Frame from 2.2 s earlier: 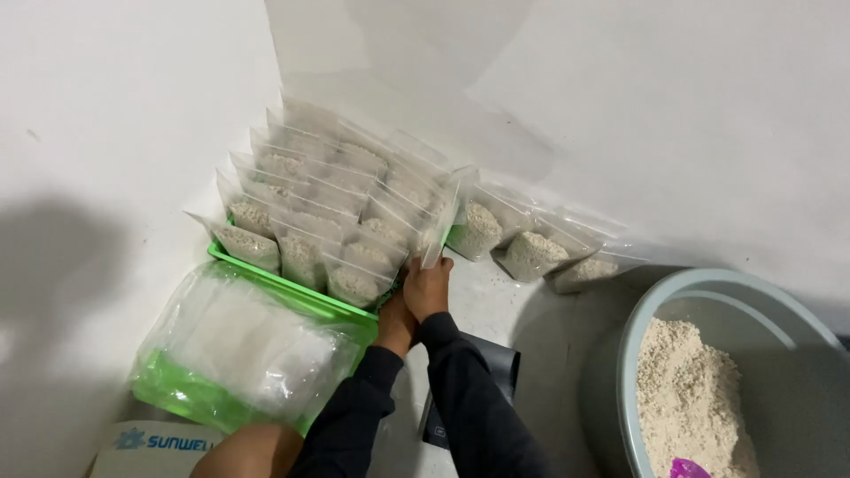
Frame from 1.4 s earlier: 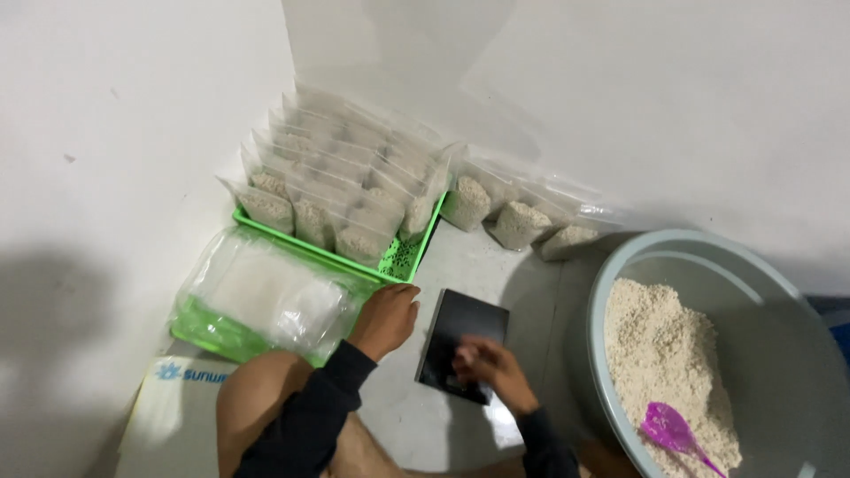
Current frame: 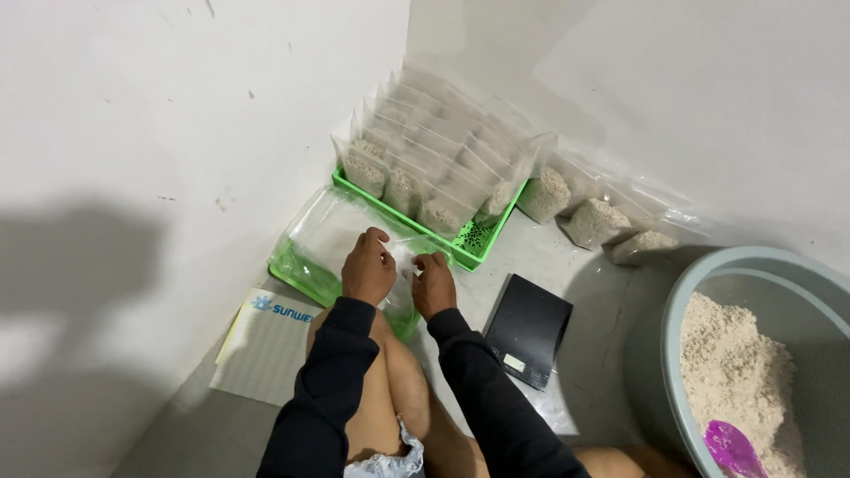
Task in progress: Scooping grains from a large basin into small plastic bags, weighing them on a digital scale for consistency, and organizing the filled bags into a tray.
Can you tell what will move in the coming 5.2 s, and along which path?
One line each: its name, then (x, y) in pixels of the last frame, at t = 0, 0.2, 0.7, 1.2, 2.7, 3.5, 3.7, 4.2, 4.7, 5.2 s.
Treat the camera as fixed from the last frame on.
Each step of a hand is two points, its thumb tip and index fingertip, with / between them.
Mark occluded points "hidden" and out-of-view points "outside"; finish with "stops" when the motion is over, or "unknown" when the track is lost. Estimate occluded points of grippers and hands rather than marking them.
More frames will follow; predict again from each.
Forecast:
clear zip bag: (405, 259) (404, 261) (431, 276) (542, 416) (553, 410) (553, 414) (565, 421) (576, 425) (582, 446) outside
left hand: (383, 257)/(384, 243) (384, 258)/(385, 243) (408, 258)/(413, 248) (526, 469)/(565, 368) (544, 460)/(578, 374) (541, 409)/(543, 403) (556, 422)/(563, 417) (554, 436)/(564, 429) (569, 470)/(563, 459) outside/(630, 436)
right hand: (410, 272)/(417, 263) (414, 263)/(414, 263) (466, 268)/(458, 258) (575, 393)/(579, 371) (549, 412)/(551, 416) (572, 421)/(577, 431) (580, 429)/(590, 431) (590, 437)/(586, 418) (608, 454)/(604, 425) outside/(627, 466)

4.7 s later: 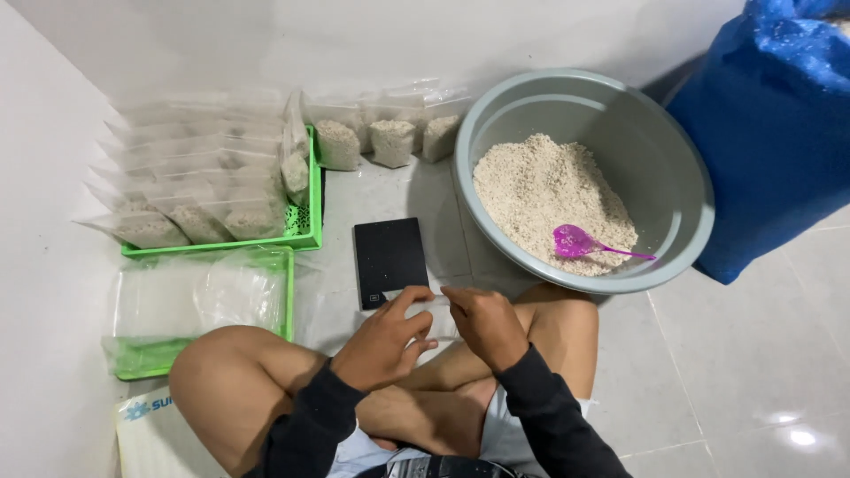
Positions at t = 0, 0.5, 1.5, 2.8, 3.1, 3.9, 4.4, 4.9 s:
clear zip bag: (433, 319) (445, 338) (540, 195) (545, 201) (532, 209) (541, 204) stops
purple plastic scoop: (578, 243) (578, 243) (565, 256) (592, 202) (556, 194) (553, 260) (579, 237) (559, 199)
left hand: (430, 344)/(418, 339) (457, 368)/(442, 288) (524, 212)/(550, 166) (538, 227)/(543, 174) (544, 228)/(541, 177) (532, 227)/(536, 178) (534, 226)/(536, 176) (541, 225)/(537, 177)
right hand: (459, 309)/(445, 290) (467, 329)/(456, 310) (595, 264)/(588, 258) (626, 214)/(622, 222) (572, 210)/(575, 212) (570, 262)/(564, 262) (610, 238)/(599, 243) (595, 201)/(603, 208)

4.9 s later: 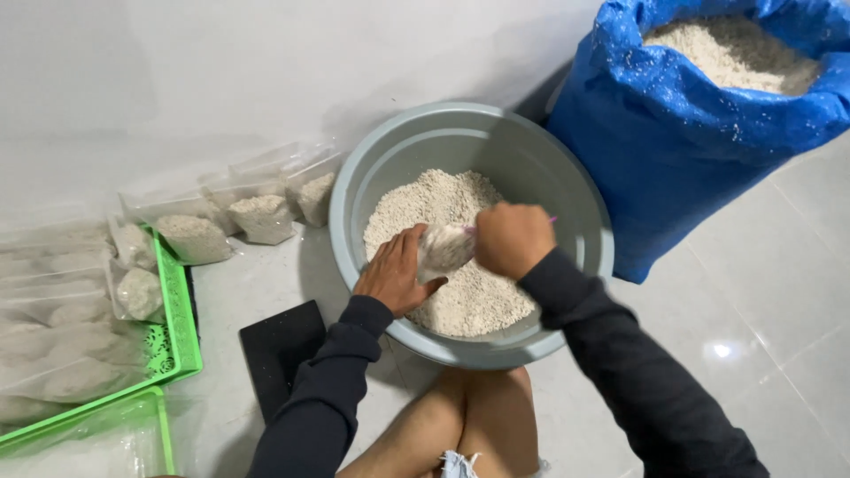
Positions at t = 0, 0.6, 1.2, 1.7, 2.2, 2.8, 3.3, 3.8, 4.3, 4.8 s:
purple plastic scoop: (454, 242) (488, 214) (471, 301) (493, 264) (440, 243) (485, 285) (467, 297) (452, 241) (486, 269) (472, 316)
left hand: (441, 277)/(425, 226) (439, 272)/(424, 222) (439, 274)/(424, 225) (441, 276)/(422, 225) (443, 278)/(418, 222) (434, 273)/(414, 217) (431, 275)/(414, 220) (438, 274)/(414, 221) (434, 275)/(415, 220) (434, 301)/(440, 231)
right hand: (487, 240)/(498, 244) (519, 236)/(527, 238) (477, 296)/(487, 297) (523, 271)/(524, 272) (473, 254)/(475, 257) (506, 291)/(515, 290) (497, 299)/(496, 303) (494, 253)/(499, 255) (511, 280)/(524, 283) (447, 274)/(445, 268)

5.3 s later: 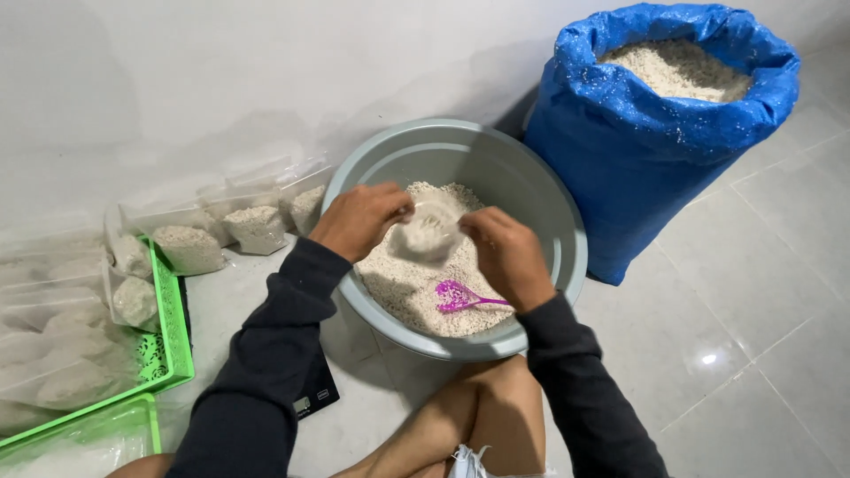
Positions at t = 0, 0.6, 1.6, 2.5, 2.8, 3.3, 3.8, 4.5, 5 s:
clear zip bag: (430, 227) (431, 259) (428, 256) (235, 352) (260, 345) (263, 350) stops
purple plastic scoop: (458, 297) (458, 297) (458, 297) (433, 297) (433, 295) (433, 295) (432, 294) (458, 287) (444, 266)
left hand: (401, 212)/(407, 209) (404, 238)/(406, 249) (401, 233)/(412, 232) (205, 351)/(217, 346) (225, 362)/(235, 359) (254, 371)/(247, 354) (255, 370)/(251, 361) (240, 377)/(235, 370) (228, 381)/(238, 368)
right hand: (471, 228)/(455, 224) (474, 244)/(457, 244) (468, 240)/(460, 240) (444, 299)/(450, 306) (448, 298)/(453, 306) (451, 296)/(454, 305) (451, 294)/(452, 302) (496, 279)/(500, 260) (473, 267)/(472, 264)

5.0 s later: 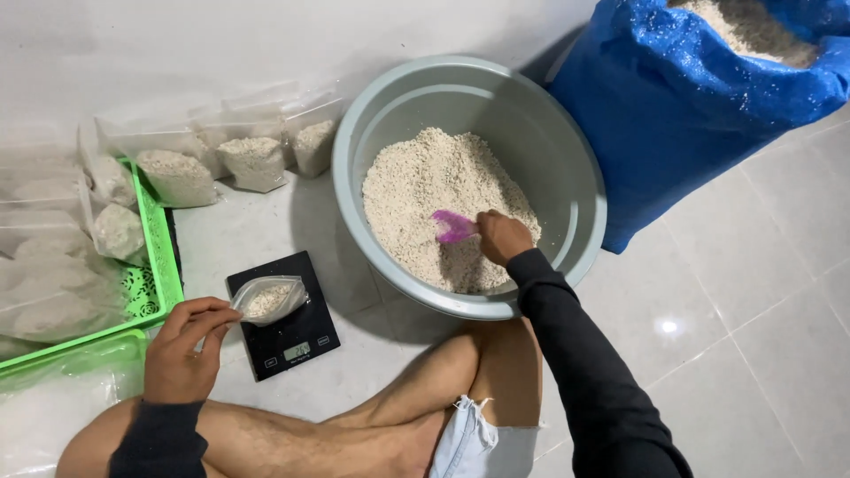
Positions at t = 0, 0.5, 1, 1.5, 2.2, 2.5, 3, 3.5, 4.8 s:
purple plastic scoop: (456, 227) (450, 241) (446, 228) (279, 269) (243, 294) (241, 292) (412, 209) (438, 244) (423, 266)
left hand: (227, 329)/(239, 316) (239, 328)/(252, 325) (229, 323)/(247, 319) (232, 321)/(250, 318) (235, 315)/(249, 318) (237, 315)/(250, 316) (230, 314)/(232, 303) (191, 303)/(213, 309) (272, 331)/(249, 294)
right hand: (486, 231)/(484, 227) (478, 240)/(477, 248) (483, 231)/(484, 244) (329, 249)/(340, 257) (287, 268)/(295, 267) (292, 269)/(298, 267) (444, 223)/(451, 228) (468, 251)/(474, 255) (338, 299)/(324, 256)

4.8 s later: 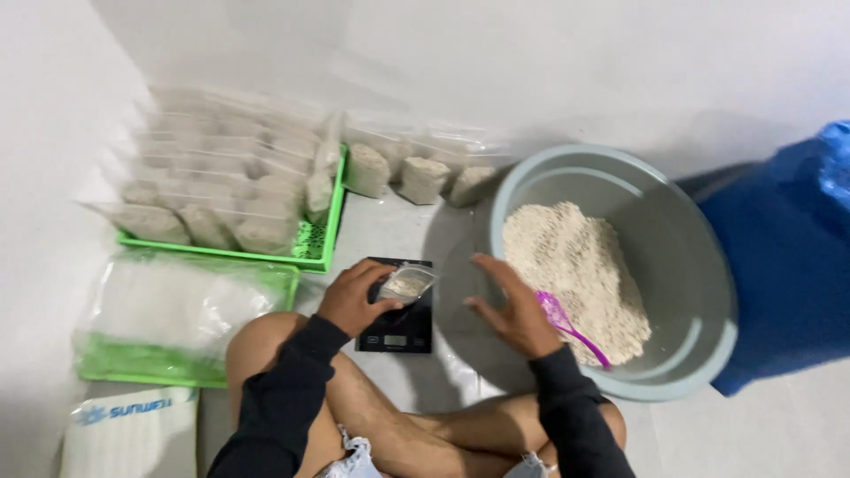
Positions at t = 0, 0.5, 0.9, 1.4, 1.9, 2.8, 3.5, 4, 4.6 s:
clear zip bag: (406, 284) (398, 286) (396, 286) (396, 286) (398, 286) (402, 284) (413, 292) (423, 291) (426, 298)
left hand: (399, 308)/(396, 271) (391, 277)/(391, 275) (391, 282)/(389, 278) (391, 282)/(393, 277) (393, 278)/(391, 277) (391, 277)/(387, 275) (411, 287)/(381, 298) (419, 331)/(410, 306) (415, 333)/(407, 306)
right hand: (469, 302)/(473, 261) (410, 280)/(413, 278) (406, 279)/(412, 279) (402, 281)/(405, 282) (409, 278)/(414, 278) (428, 279)/(434, 278) (417, 296)/(427, 275) (429, 313)/(434, 292) (429, 342)/(436, 304)

